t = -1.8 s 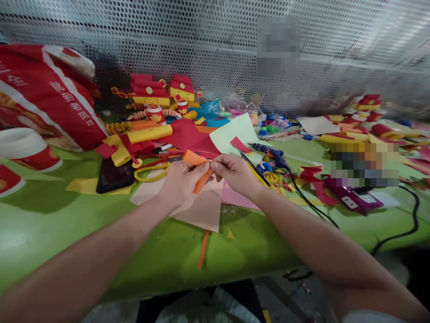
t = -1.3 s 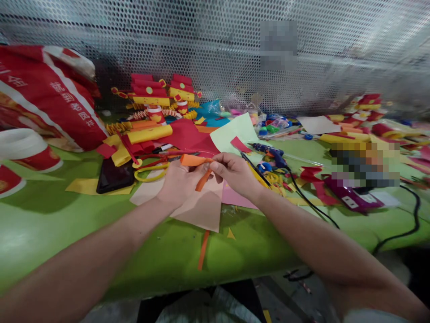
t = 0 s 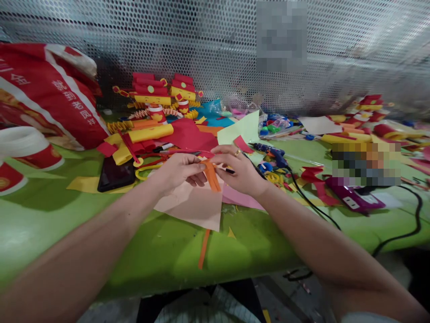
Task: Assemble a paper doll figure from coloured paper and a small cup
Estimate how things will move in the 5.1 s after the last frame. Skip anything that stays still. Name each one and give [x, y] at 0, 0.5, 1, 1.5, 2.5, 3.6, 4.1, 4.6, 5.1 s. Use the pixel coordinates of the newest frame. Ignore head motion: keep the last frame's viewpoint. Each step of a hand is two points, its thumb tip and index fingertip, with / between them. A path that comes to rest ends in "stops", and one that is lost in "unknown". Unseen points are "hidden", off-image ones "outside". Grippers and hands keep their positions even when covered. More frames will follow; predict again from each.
orange folded paper strip: [210, 172] [211, 161] [209, 159] [210, 162] [208, 163] [207, 184] [207, 175] [211, 179] [209, 167]
left hand: [208, 168]/[205, 175] [209, 169]/[207, 174] [210, 170]/[210, 175] [214, 174]/[207, 180] [214, 176]/[214, 183] [216, 188]/[211, 191] [214, 177]/[215, 178] [215, 171]/[213, 174] [207, 161]/[205, 166]
right hand: [216, 169]/[208, 166] [208, 166]/[215, 170] [207, 167]/[217, 163] [208, 170]/[216, 161] [209, 165]/[220, 179] [207, 177]/[219, 186] [209, 169]/[224, 179] [211, 167]/[222, 179] [213, 169]/[208, 171]

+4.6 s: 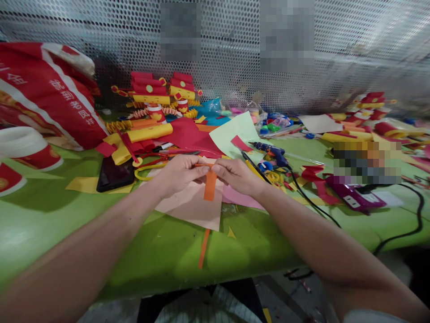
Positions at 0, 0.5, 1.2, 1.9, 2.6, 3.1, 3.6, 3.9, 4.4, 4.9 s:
orange folded paper strip: [210, 179] [208, 167] [211, 158] [211, 160] [215, 161] [215, 160] [213, 159] [213, 159] [214, 159] [208, 167]
left hand: [214, 170]/[213, 173] [206, 160]/[205, 166] [207, 167]/[207, 173] [204, 160]/[210, 169] [215, 166]/[208, 169] [216, 165]/[208, 169] [214, 166]/[209, 170] [213, 170]/[210, 171] [213, 168]/[210, 171] [207, 167]/[207, 169]
right hand: [211, 166]/[221, 178] [212, 169]/[208, 170] [207, 167]/[214, 163] [213, 162]/[214, 160] [207, 166]/[218, 165] [213, 162]/[220, 164] [207, 164]/[215, 167] [208, 161]/[217, 166] [208, 165]/[211, 163] [217, 171]/[201, 166]

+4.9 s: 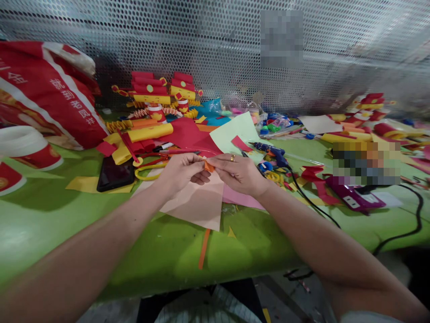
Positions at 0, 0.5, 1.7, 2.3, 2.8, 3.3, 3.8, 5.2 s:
orange folded paper strip: [209, 167] [211, 168] [213, 173] [210, 179] [211, 179] [209, 171] [212, 172] [221, 153]
yellow-handled scissors: [158, 166] [158, 166] [158, 166] [158, 166] [158, 166] [158, 166] [158, 166] [164, 159]
left hand: [208, 166]/[208, 169] [217, 164]/[211, 169] [216, 168]/[212, 179] [210, 177]/[212, 183] [205, 182]/[204, 188] [205, 175]/[204, 174] [207, 173]/[204, 177] [178, 155]/[174, 157]
right hand: [218, 171]/[202, 166] [219, 171]/[205, 169] [212, 164]/[221, 180] [207, 173]/[213, 180] [211, 187]/[203, 187] [213, 177]/[207, 180] [206, 177]/[209, 180] [215, 155]/[218, 157]

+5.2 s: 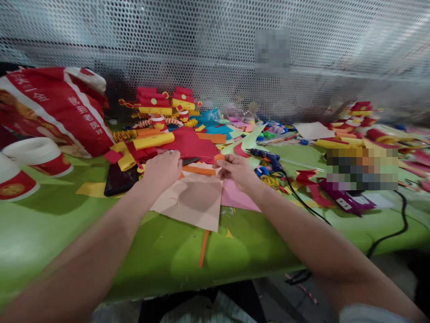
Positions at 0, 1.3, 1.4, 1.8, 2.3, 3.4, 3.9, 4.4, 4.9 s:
yellow-handled scissors: [168, 165] [168, 169] [170, 168] [182, 159] [196, 166] stops
left hand: [180, 162]/[177, 163] [167, 171]/[170, 162] [167, 170]/[170, 159] [182, 164]/[180, 152] [192, 173]/[196, 151] [188, 173]/[199, 154] stops
right hand: [213, 161]/[217, 163] [214, 163]/[218, 164] [214, 162]/[218, 163] [220, 156]/[222, 157] [224, 154]/[224, 156] [220, 159]/[219, 160] stops

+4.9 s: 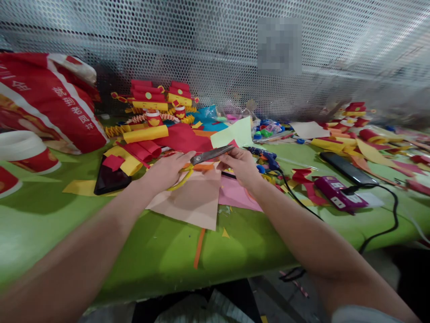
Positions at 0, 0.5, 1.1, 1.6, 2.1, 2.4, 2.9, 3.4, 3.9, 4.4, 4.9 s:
orange folded paper strip: [221, 157] [208, 162] [209, 162] [221, 156] [222, 155] [222, 155] [222, 155] [223, 155] [223, 154] [218, 156] [211, 169]
yellow-handled scissors: [191, 164] [198, 157] [198, 160] [193, 164] [194, 166] [193, 166] [192, 165] [193, 165] [194, 165] [178, 165] [169, 171]
left hand: [182, 169]/[193, 154] [205, 169]/[205, 154] [194, 169]/[202, 153] [186, 169]/[193, 147] [186, 172]/[194, 149] [185, 172]/[193, 150] [181, 171]/[194, 150] [180, 172]/[195, 152] [181, 172]/[195, 154] [180, 168]/[179, 160] [207, 168]/[205, 159]
right hand: [215, 157]/[216, 157] [204, 167]/[207, 166] [205, 168]/[211, 164] [223, 151]/[228, 152] [220, 154]/[223, 154] [219, 155]/[223, 155] [219, 155]/[223, 156] [219, 154]/[223, 156] [218, 155]/[223, 155] [211, 163]/[216, 156] [206, 177]/[199, 169]

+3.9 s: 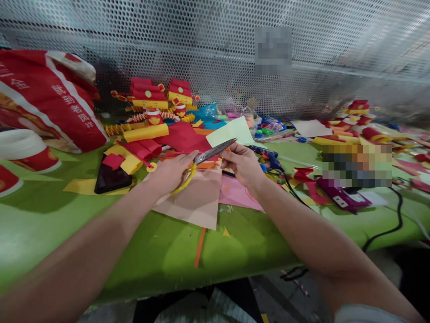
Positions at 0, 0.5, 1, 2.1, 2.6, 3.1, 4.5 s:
orange folded paper strip: [224, 153] [219, 155] [212, 168] [204, 162] [204, 163] [209, 160] [208, 161]
yellow-handled scissors: [194, 164] [178, 163] [169, 170] stops
left hand: [181, 171]/[196, 152] [180, 167]/[179, 159] [208, 167]/[206, 158] [208, 168]/[209, 166] [208, 168]/[205, 164] [209, 168]/[207, 165] [212, 173]/[209, 162]
right hand: [219, 153]/[224, 154] [212, 161]/[217, 155] [207, 175]/[200, 168] [209, 165]/[209, 159] [208, 167]/[206, 157] [207, 171]/[207, 161] [208, 166]/[209, 163]

